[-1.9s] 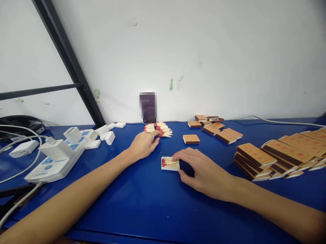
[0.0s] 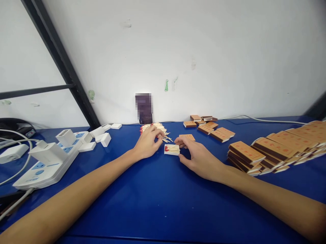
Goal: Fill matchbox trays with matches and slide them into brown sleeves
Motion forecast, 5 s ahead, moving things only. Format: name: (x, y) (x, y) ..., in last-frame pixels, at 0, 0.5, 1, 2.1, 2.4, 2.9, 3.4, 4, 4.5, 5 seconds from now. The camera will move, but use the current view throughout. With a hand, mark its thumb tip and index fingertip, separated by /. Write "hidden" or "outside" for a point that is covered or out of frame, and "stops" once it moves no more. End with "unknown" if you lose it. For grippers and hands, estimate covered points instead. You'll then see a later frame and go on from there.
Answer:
left hand: (163, 138)/(165, 138) (164, 140)/(165, 141) (166, 139)/(166, 141) (156, 140)/(154, 143) (157, 140)/(155, 142) (168, 145)/(167, 144) (161, 141)/(162, 142) (163, 139)/(161, 142) (168, 144)/(166, 147) (162, 141)/(162, 143)
right hand: (181, 155)/(174, 144) (180, 155)/(173, 151) (180, 156)/(175, 154) (180, 156)/(173, 151) (180, 156)/(173, 149) (180, 156)/(172, 139) (179, 156)/(166, 149) (179, 157)/(170, 148) (179, 157)/(172, 146) (179, 157)/(171, 143)

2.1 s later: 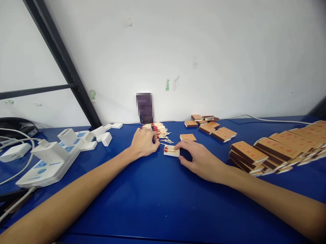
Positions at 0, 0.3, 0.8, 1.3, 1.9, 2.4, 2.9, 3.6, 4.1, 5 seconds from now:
left hand: (157, 140)/(155, 143) (158, 139)/(156, 142) (169, 145)/(168, 144) (162, 141)/(163, 142) (164, 138)/(162, 142) (169, 144)/(167, 146) (163, 141)/(163, 143) (164, 140)/(163, 144) (163, 139)/(161, 141) (171, 144)/(165, 150)
right hand: (181, 156)/(174, 151) (181, 156)/(174, 149) (181, 156)/(173, 138) (180, 156)/(167, 149) (180, 157)/(171, 147) (180, 157)/(173, 145) (180, 157)/(172, 143) (181, 157)/(171, 145) (180, 157)/(172, 145) (181, 158)/(172, 139)

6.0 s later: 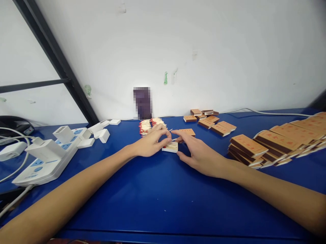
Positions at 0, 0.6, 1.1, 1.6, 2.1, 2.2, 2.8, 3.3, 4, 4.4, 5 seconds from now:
wooden match: hidden hidden hidden hidden (160, 136) (160, 136) (170, 140) hidden hidden hidden hidden
left hand: (172, 139)/(170, 144) (164, 135)/(169, 134) (164, 135)/(165, 137) (173, 141)/(172, 145) (155, 131)/(159, 133) (155, 132)/(158, 134) (166, 136)/(165, 139) (169, 137)/(170, 138) (157, 133)/(156, 135) (169, 142)/(168, 144) (161, 134)/(162, 135)
right hand: (180, 152)/(170, 133) (179, 153)/(172, 146) (179, 153)/(170, 141) (179, 152)/(170, 132) (178, 152)/(170, 145) (178, 152)/(170, 146) (179, 152)/(171, 135) (179, 153)/(170, 139) (179, 153)/(170, 144) (179, 152)/(171, 131) (179, 153)/(172, 148)

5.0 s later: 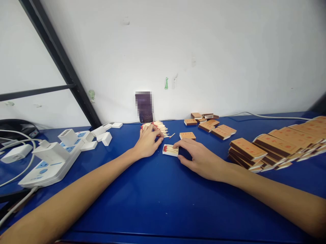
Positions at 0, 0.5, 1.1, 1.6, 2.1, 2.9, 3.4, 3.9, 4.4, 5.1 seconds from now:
left hand: (162, 137)/(163, 138) (161, 138)/(160, 140) (169, 142)/(169, 145) (171, 146)/(177, 143) (172, 145)/(175, 145) (167, 143)/(167, 148) (162, 134)/(164, 138) (163, 136)/(162, 142) (163, 136)/(161, 142) (163, 137)/(164, 141)
right hand: (180, 156)/(173, 151) (179, 155)/(172, 147) (180, 156)/(171, 139) (178, 154)/(173, 145) (177, 154)/(173, 139) (177, 154)/(172, 139) (172, 156)/(169, 143) (172, 156)/(170, 144) (173, 156)/(170, 144) (176, 156)/(171, 145)

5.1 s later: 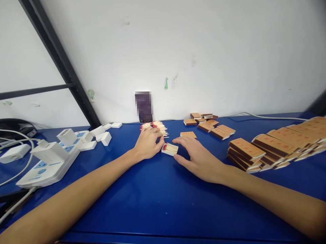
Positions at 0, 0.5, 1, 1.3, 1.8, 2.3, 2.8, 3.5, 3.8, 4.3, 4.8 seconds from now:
left hand: (163, 137)/(164, 141) (168, 143)/(170, 144) (167, 143)/(167, 144) (167, 139)/(167, 141) (168, 138)/(165, 142) (162, 138)/(162, 137) (161, 137)/(159, 140) (165, 141)/(166, 142) (160, 140)/(161, 141) (170, 144)/(170, 147) (168, 144)/(162, 148)
right hand: (175, 156)/(171, 145) (176, 157)/(174, 151) (178, 155)/(172, 146) (179, 154)/(173, 140) (178, 154)/(173, 146) (178, 155)/(172, 147) (178, 154)/(172, 146) (178, 155)/(173, 135) stops

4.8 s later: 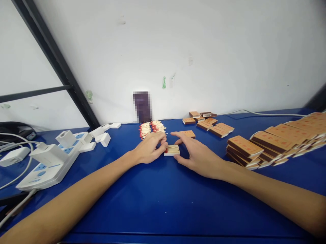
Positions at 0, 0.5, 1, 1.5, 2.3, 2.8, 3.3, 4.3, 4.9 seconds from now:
brown matchbox sleeve: (188, 134) (184, 135) (187, 150) (186, 148) (185, 149) (180, 151) (179, 152) hidden (246, 145)
left hand: (167, 144)/(161, 147) (166, 142)/(153, 145) (171, 154)/(167, 148) (172, 150)/(171, 143) (172, 154)/(171, 144) (176, 160)/(180, 145) (174, 157)/(179, 146) (244, 176)/(228, 140) (252, 176)/(230, 137)
right hand: (176, 154)/(170, 135) (189, 143)/(181, 136) (192, 154)/(184, 151) (186, 151)/(181, 136) (184, 152)/(174, 135) (179, 156)/(170, 138) (178, 157)/(169, 139) unknown

